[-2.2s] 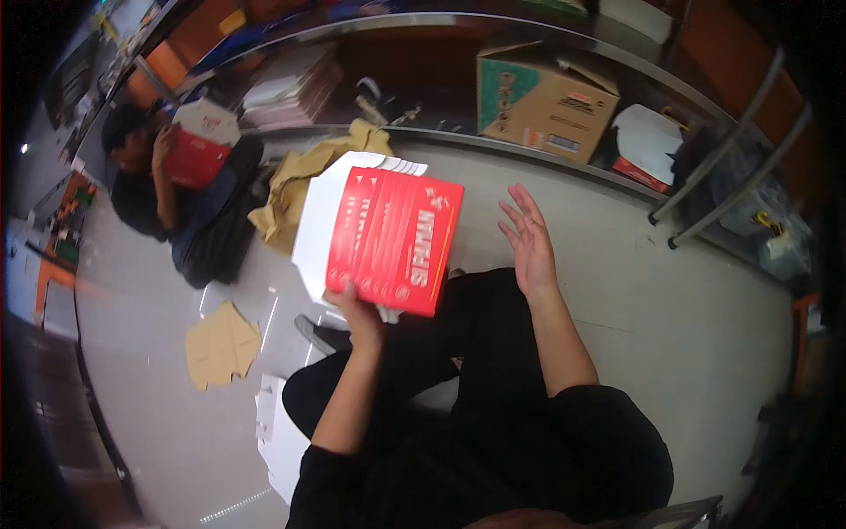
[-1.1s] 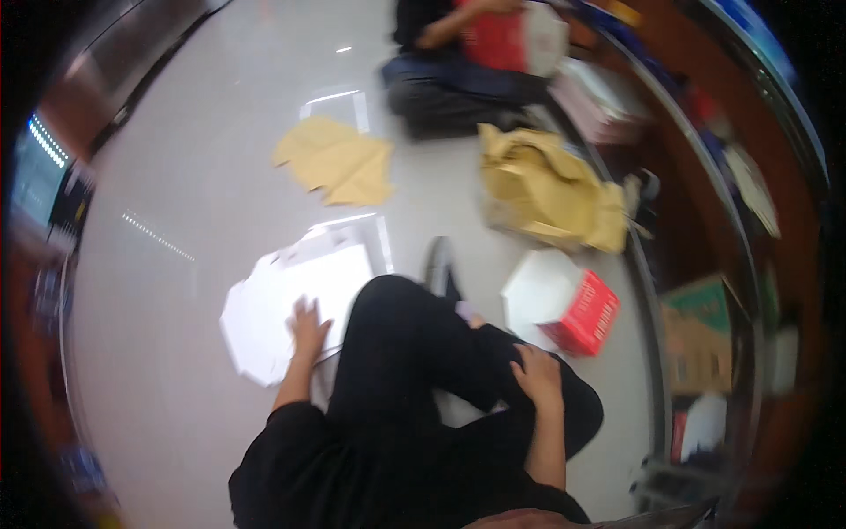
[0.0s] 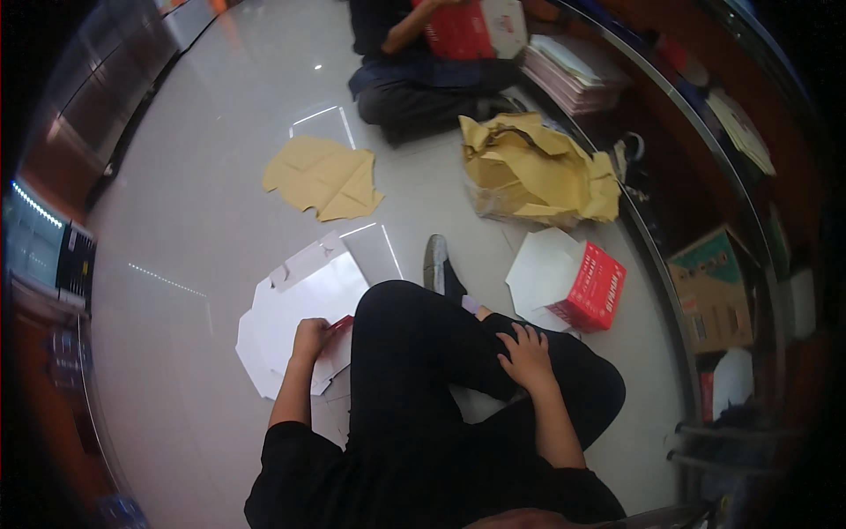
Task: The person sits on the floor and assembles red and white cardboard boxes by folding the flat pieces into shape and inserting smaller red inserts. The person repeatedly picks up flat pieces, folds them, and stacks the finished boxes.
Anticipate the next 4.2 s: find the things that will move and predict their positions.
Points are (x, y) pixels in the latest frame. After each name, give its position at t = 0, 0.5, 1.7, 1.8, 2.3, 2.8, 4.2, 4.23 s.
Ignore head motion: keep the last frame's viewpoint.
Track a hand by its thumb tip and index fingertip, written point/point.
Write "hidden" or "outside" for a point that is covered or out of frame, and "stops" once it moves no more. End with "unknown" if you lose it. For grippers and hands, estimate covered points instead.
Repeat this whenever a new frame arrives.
red and white cardboard box: (301, 315) (303, 266) (541, 282) (548, 287) (556, 278) (541, 254) (620, 326) (622, 327)
left hand: (337, 331)/(327, 333) (272, 252)/(273, 254) (449, 281)/(475, 277) (449, 270)/(481, 267) (474, 299)/(473, 281) (515, 324)/(494, 290) (515, 341)/(535, 290) (515, 340)/(536, 290)
right hand: (501, 357)/(502, 334) (495, 347)/(493, 329) (507, 366)/(514, 375) (507, 363)/(510, 372) (505, 369)/(508, 371) (512, 340)/(531, 309) (542, 346)/(550, 336) (542, 346)/(552, 335)

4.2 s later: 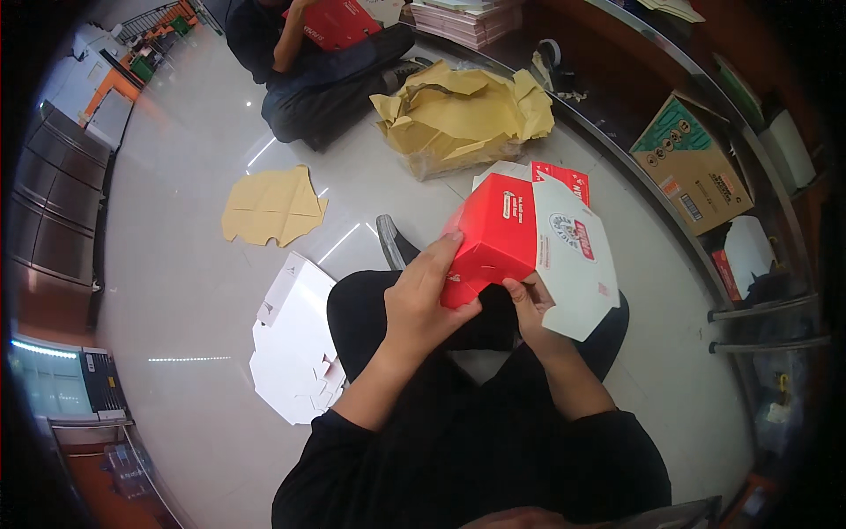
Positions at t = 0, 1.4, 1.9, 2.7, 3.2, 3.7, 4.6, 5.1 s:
red and white cardboard box: (525, 245) (438, 255) (461, 278) (442, 268) (457, 275) (407, 273) (420, 273) (438, 264)
left hand: (469, 291)/(458, 235) (359, 262)/(376, 256) (381, 273)/(403, 269) (382, 278)/(397, 265) (455, 310)/(452, 276) (411, 289)/(403, 253) (432, 297)/(410, 266) (445, 302)/(438, 263)
right hand: (502, 288)/(510, 273) (519, 262)/(537, 213) (525, 249)/(504, 226) (505, 274)/(490, 249) (491, 273)/(489, 246) (468, 340)/(470, 313) (462, 330)/(457, 300) (461, 335)/(485, 298)

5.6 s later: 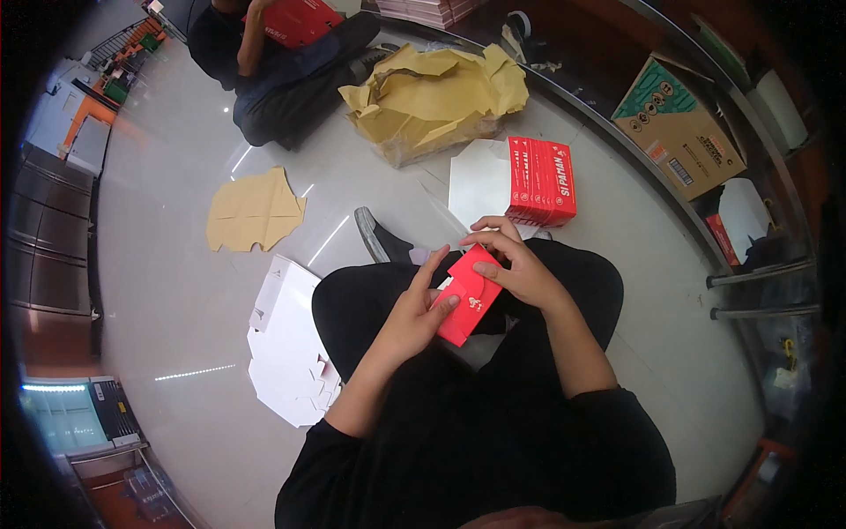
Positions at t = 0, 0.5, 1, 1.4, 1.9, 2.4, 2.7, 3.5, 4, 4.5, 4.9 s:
stack of nested red and white boxes: (525, 181) (525, 181) (525, 181) (531, 185) (622, 179) (585, 318) (596, 323) (600, 338) (607, 333) (608, 328) (598, 325)
red and white cardboard box: (468, 294) (470, 307) (425, 236) (288, 260) (326, 262) (499, 254) (533, 277) (538, 321) (544, 322) (553, 314) (565, 276)
left hand: (459, 300)/(444, 250) (471, 313)/(463, 260) (412, 321)/(405, 300) (304, 285)/(293, 271) (326, 296)/(304, 251) (540, 299)/(534, 280) (572, 310)/(572, 292) (582, 286)/(589, 265) (595, 295)/(593, 278) (565, 279)/(571, 258) (524, 336)/(542, 309)
right hand: (476, 270)/(471, 252) (478, 291)/(477, 279) (516, 220)/(510, 196) (537, 207)/(527, 198) (605, 248)/(601, 238) (593, 366)/(593, 359) (625, 288)/(624, 249) (617, 303)/(617, 274) (620, 281)/(626, 279) (600, 262)/(607, 270) (638, 232)/(626, 249)

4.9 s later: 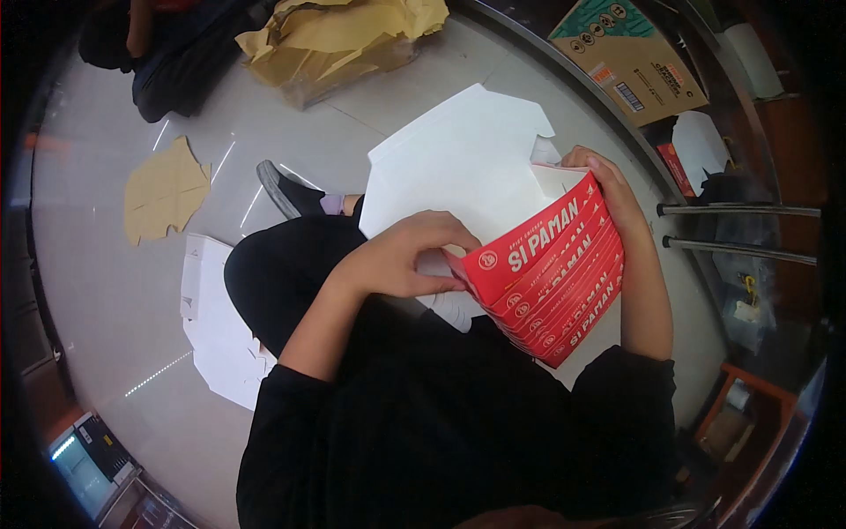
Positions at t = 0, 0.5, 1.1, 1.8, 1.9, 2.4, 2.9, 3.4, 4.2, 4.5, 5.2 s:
stack of nested red and white boxes: (553, 284) (545, 283) (547, 282) (509, 246) (500, 233) (484, 281) (497, 290) (505, 295) (503, 289) (506, 280) (501, 277)
red and white cardboard box: (502, 212) (497, 212) (502, 216) (495, 171) (493, 159) (475, 220) (480, 228) (491, 233) (489, 224) (498, 217) (493, 212)
left hand: (459, 288)/(478, 255) (468, 274)/(481, 254) (464, 274)/(476, 270) (413, 189)/(440, 194) (409, 161)/(434, 174) (385, 228)/(412, 245) (406, 254)/(427, 266) (462, 288)/(446, 277) (448, 286)/(444, 266) (422, 247)/(443, 227) (450, 249)/(441, 243)
right hand: (589, 159)/(574, 176) (596, 153)/(581, 176) (597, 154)/(598, 184) (590, 159)/(567, 164) (594, 166)/(569, 167) (563, 208)/(561, 236) (561, 187)/(570, 218) (574, 193)/(574, 229) (574, 198)/(567, 228) (579, 198)/(573, 227) (590, 191)/(573, 202)

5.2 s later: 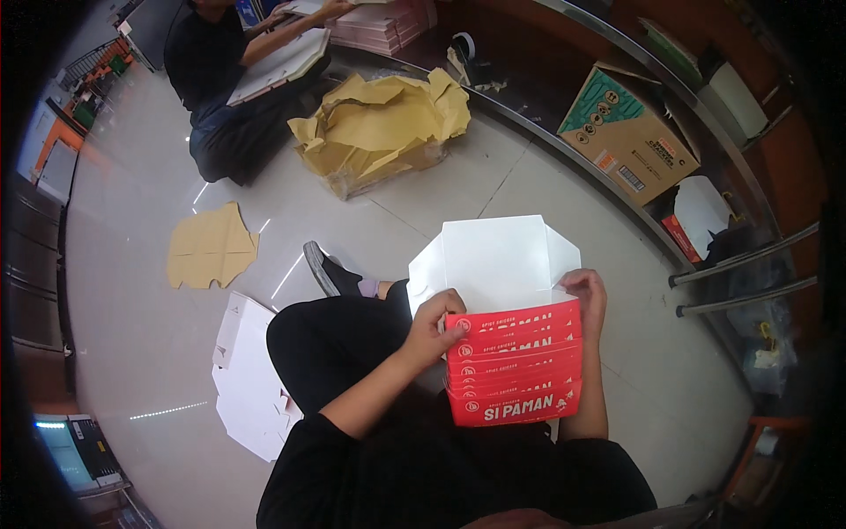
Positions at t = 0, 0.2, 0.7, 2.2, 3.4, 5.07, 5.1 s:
stack of nested red and white boxes: (510, 352) (498, 350) (518, 226) (491, 188) stops
red and white cardboard box: (505, 298) (485, 300) (459, 194) stops
red and white cardboard box: (249, 377) (249, 377) (249, 377) (255, 381) (297, 306) (316, 249) (321, 247)
left hand: (467, 328)/(461, 324) (441, 374)/(449, 351) (504, 226)/(494, 221) (283, 363)/(285, 363) (302, 325)/(309, 314) (340, 291)/(348, 277) (339, 290)/(348, 276)
right hand: (592, 274)/(578, 286) (617, 281)/(604, 280) (592, 294)/(583, 294) (605, 263)/(599, 258) (435, 281)/(435, 226) (409, 327)/(405, 312) (410, 328)/(407, 314)

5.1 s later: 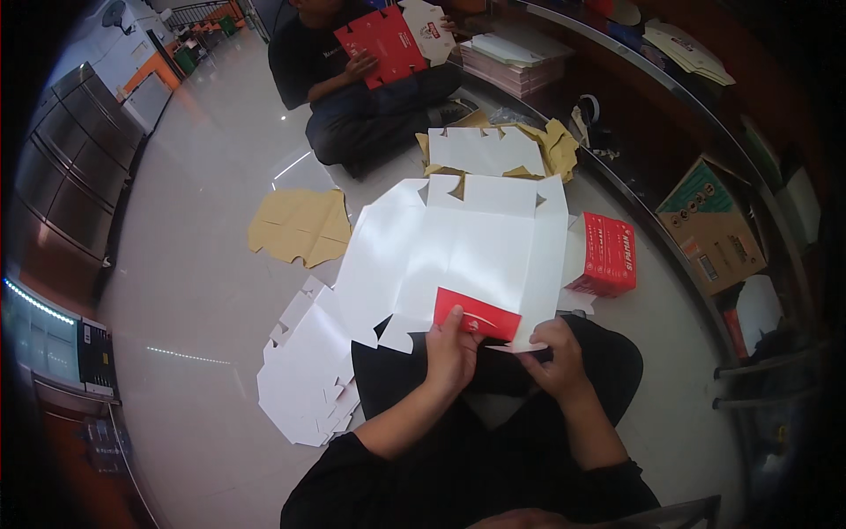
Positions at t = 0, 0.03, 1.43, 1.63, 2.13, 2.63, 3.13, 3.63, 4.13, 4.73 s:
red and white cardboard box: (456, 262) (461, 262) (571, 273) (568, 294) (565, 312) (570, 322) (506, 293) (490, 354) (496, 343) (453, 274)
left hand: (457, 306)/(464, 296) (457, 305)/(464, 295) (508, 339)/(510, 284) (513, 338)/(502, 279) (515, 344)/(502, 286) (525, 349)/(508, 289) (461, 306)/(447, 272) (413, 305)/(439, 299) (422, 310)/(440, 312) (382, 302)/(398, 266)
right hand: (512, 355)/(518, 340) (513, 356)/(519, 343) (556, 330)/(563, 313) (541, 329)/(550, 321) (528, 341)/(540, 328) (525, 339)/(540, 322) (563, 320)/(584, 296) (583, 324)/(567, 298) (572, 336)/(567, 310) (537, 358)/(521, 302)

